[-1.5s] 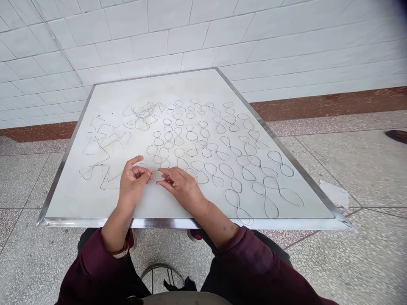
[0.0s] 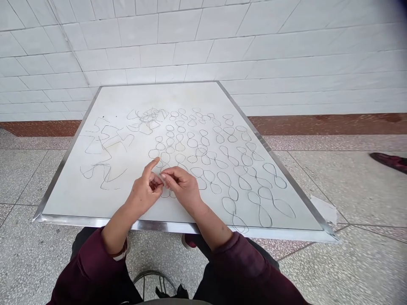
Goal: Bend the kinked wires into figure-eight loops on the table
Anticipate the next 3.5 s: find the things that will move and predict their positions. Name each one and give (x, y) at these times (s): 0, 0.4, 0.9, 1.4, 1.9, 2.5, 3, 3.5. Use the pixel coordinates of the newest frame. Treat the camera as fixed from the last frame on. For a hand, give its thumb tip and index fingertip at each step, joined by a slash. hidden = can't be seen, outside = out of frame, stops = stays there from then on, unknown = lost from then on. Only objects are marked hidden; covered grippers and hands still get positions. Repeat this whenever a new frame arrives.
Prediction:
left hand: (161, 187)/(158, 159) (162, 179)/(151, 160) (162, 181)/(154, 163) (160, 183)/(154, 164) (155, 188)/(156, 170) (162, 188)/(159, 165) (163, 193)/(170, 184) (160, 188)/(166, 179)
right hand: (162, 174)/(162, 178) (166, 173)/(162, 172) (167, 173)/(164, 175) (169, 172)/(167, 174) (166, 173)/(164, 175) (177, 166)/(171, 166) (177, 170)/(173, 171) (191, 162)/(187, 163)

